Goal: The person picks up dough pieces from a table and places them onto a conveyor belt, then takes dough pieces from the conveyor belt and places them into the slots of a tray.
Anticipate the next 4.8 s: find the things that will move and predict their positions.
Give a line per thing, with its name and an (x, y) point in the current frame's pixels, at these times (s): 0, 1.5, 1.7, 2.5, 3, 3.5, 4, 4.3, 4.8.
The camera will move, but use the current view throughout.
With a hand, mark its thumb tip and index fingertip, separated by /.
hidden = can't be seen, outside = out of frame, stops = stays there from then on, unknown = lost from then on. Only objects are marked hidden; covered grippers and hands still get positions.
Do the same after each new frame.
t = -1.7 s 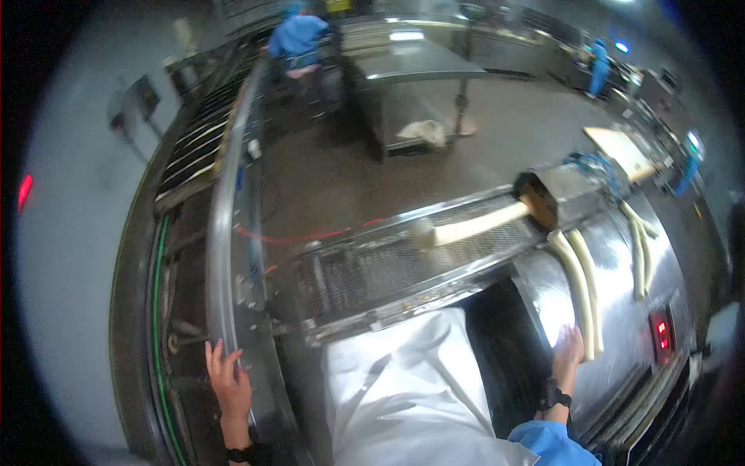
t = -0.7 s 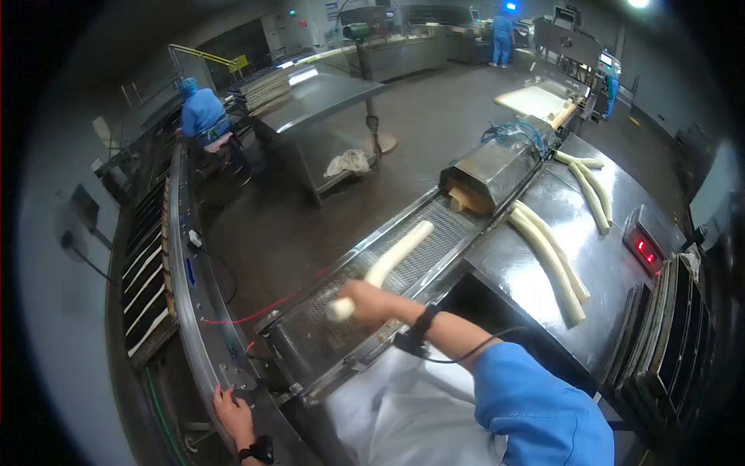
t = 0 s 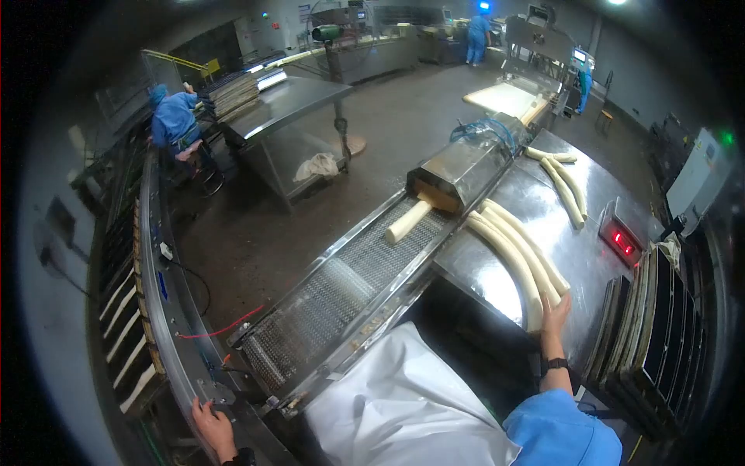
long pale dough log: (527, 253) hidden (526, 242) (519, 237) (523, 236) (508, 233) (423, 282) (190, 353) outside
long pale dough log: (532, 242) hidden (531, 238) (531, 232) (533, 230) (515, 229) (401, 298) (155, 363) (156, 421)
long pale dough log: (514, 262) hidden (514, 254) (508, 246) (512, 246) (495, 244) (409, 312) (193, 388) outside
long pale dough log: (409, 220) (409, 220) (409, 220) (333, 345) (268, 415) (111, 451) outside outside outside
long pale dough log: hidden hidden hidden (396, 222) (396, 222) (396, 222) (396, 222) (396, 222) (260, 355)

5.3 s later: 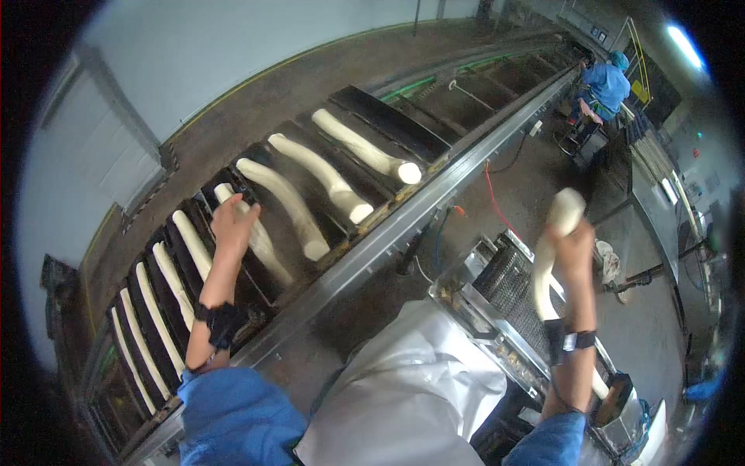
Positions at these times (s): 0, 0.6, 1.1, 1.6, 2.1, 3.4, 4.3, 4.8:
long pale dough log: (363, 147) (363, 147) (287, 193) (394, 330) (394, 330) hidden hidden hidden
long pale dough log: (289, 200) (243, 230) (239, 391) (239, 391) (239, 391) hidden hidden hidden
long pale dough log: (254, 233) (208, 253) (208, 253) (208, 253) hidden hidden hidden hidden
long pale dough log: (546, 256) (358, 163) (358, 163) (303, 215) (238, 221) hidden hidden hidden
long pale dough log: (598, 383) (598, 383) (577, 351) (562, 337) (580, 414) outside outside outside
long pale dough log: hidden hidden hidden (618, 392) (618, 392) (611, 374) outside outside
left hand: (255, 207)/(240, 199) (257, 236)/(250, 225) (315, 215)/(310, 198) (315, 241)/(305, 206) (285, 248)/(293, 214) (428, 228)/(438, 218) (422, 232)/(435, 219) (430, 246)/(445, 232)
right hand: (550, 226)/(556, 218) (523, 226)/(530, 191) (537, 313)/(552, 294) (527, 316)/(540, 303) (596, 465)/(597, 458) (556, 354)/(566, 338) outside outside

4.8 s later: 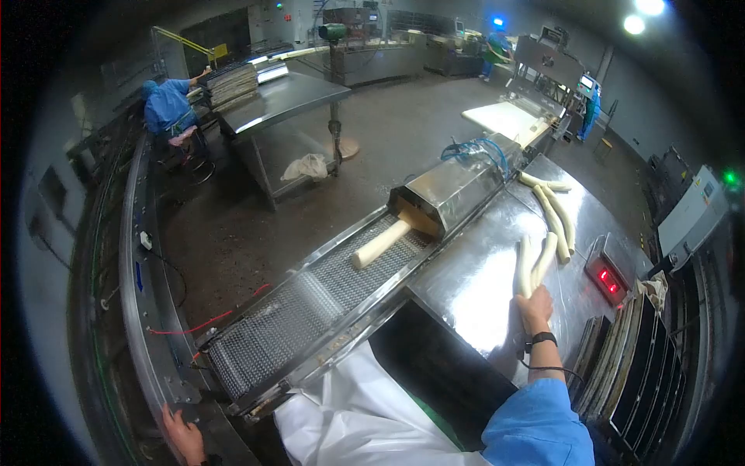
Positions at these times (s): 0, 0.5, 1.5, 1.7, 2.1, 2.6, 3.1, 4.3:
long pale dough log: (541, 266) (527, 277) (535, 282) stops
long pale dough log: (524, 277) (509, 282) (511, 322) stops
long pale dough log: (382, 242) (382, 242) (367, 289) (479, 285) (522, 320) stops
long pale dough log: hidden hidden hidden (394, 236) (394, 236) (378, 246) (373, 255) (524, 331)
left hand: (187, 428)/(179, 414) (185, 422)/(175, 411) (181, 414)/(174, 403) stops
right hand: (520, 298)/(537, 293) (515, 300)/(532, 300) (434, 283)/(447, 264) (529, 320)/(530, 318) (492, 324)/(494, 319) (371, 281)/(357, 262) (367, 289)/(365, 266) (496, 318)/(507, 294)

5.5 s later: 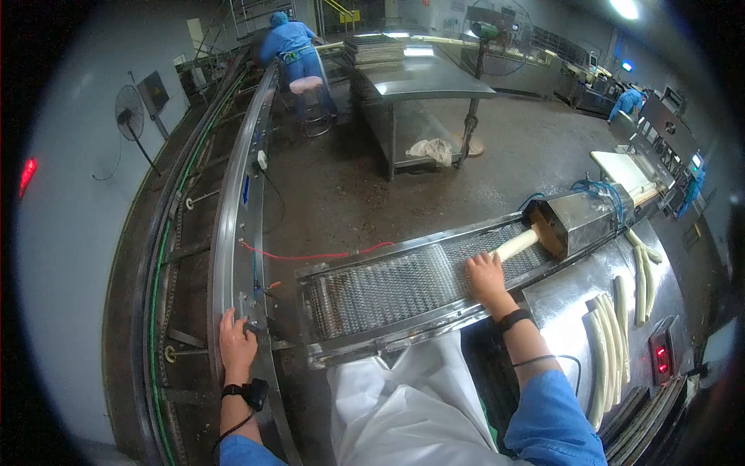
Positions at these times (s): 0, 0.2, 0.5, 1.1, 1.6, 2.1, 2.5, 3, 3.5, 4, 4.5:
long pale dough log: (509, 248) (507, 249) (520, 270) (592, 364) (594, 365) stops
long pale dough log: hidden hidden hidden (547, 252) (547, 252) (547, 252) (511, 255) (509, 263) (589, 347) (602, 350) (607, 349)
right hand: (474, 273)/(470, 263) (472, 279)/(467, 267) (559, 294)/(562, 285) (588, 381)/(602, 371) (587, 358)/(595, 346) (580, 330)/(599, 315) (480, 282)/(475, 254) (492, 294)/(496, 274) (596, 388)/(604, 386) (580, 358)/(586, 351) (584, 362)/(593, 354)

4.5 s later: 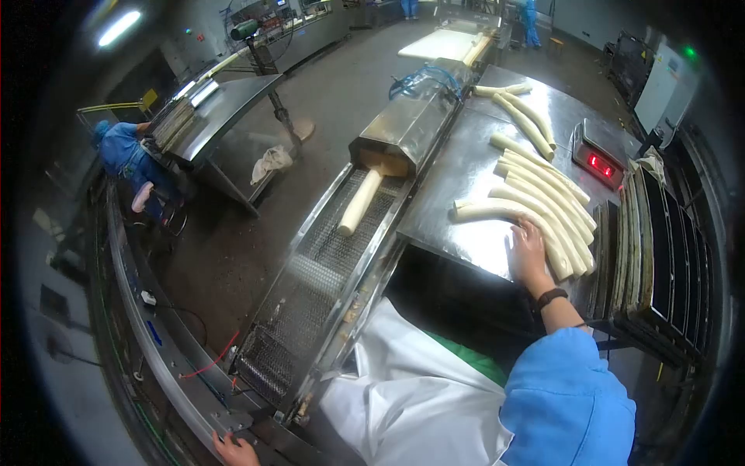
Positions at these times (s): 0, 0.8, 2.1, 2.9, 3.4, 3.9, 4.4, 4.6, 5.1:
long pale dough log: (360, 203) (360, 203) (360, 203) (360, 203) (360, 203) (531, 215) (505, 230) (495, 226) (498, 218)
long pale dough log: hidden hidden (411, 161) (411, 161) (411, 161) (411, 161) (299, 288) (288, 309) (271, 348)
curved pale dough log: (534, 115) (534, 115) (534, 115) (529, 110) (527, 98) stops
left hand: (237, 444)/(232, 439) (248, 380)/(234, 369) (501, 275)/(492, 235) (486, 276)/(505, 237) (482, 261)/(506, 234) (477, 271)/(479, 247) (285, 340)/(260, 329) (285, 366)/(265, 358) (273, 397)/(257, 391)
right hand: (514, 240)/(516, 226) (516, 230)/(515, 209) (507, 163)/(506, 149) (535, 133)/(537, 139) (527, 153)/(536, 157) (484, 240)/(483, 204) (521, 262)/(538, 215) (486, 239)/(497, 191) (521, 247)/(528, 218)

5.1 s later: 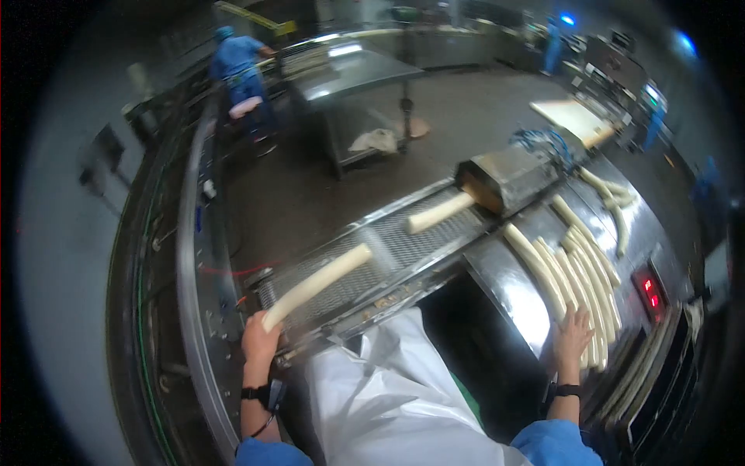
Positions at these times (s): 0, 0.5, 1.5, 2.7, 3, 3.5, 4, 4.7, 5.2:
long pale dough log: (551, 283) (550, 288) (568, 284) stops
long pale dough log: (312, 284) (286, 307) (538, 287) (560, 294) stops
long pale dough log: (441, 212) (441, 212) (380, 247) (302, 295) (447, 314) (545, 285) (544, 287) (553, 297) (559, 304)
long pale dough log: hidden hidden hidden (386, 231) (386, 231) (386, 231) (401, 243) (359, 272) (359, 299)
left hand: (277, 327)/(267, 315) (250, 323)/(251, 322) (397, 277)/(380, 242) (316, 342)/(313, 336) (445, 358)/(453, 342) (371, 306)/(362, 275) (354, 282)/(344, 257) (292, 320)/(283, 301) (346, 342)/(344, 336)
right hand: (554, 323)/(572, 302) (587, 335)/(616, 341) (546, 318)/(555, 309) (556, 332)/(571, 312) (443, 323)/(451, 289) (557, 330)/(574, 317) (527, 308)/(524, 287) (563, 342)/(568, 315) (503, 313)/(513, 284)

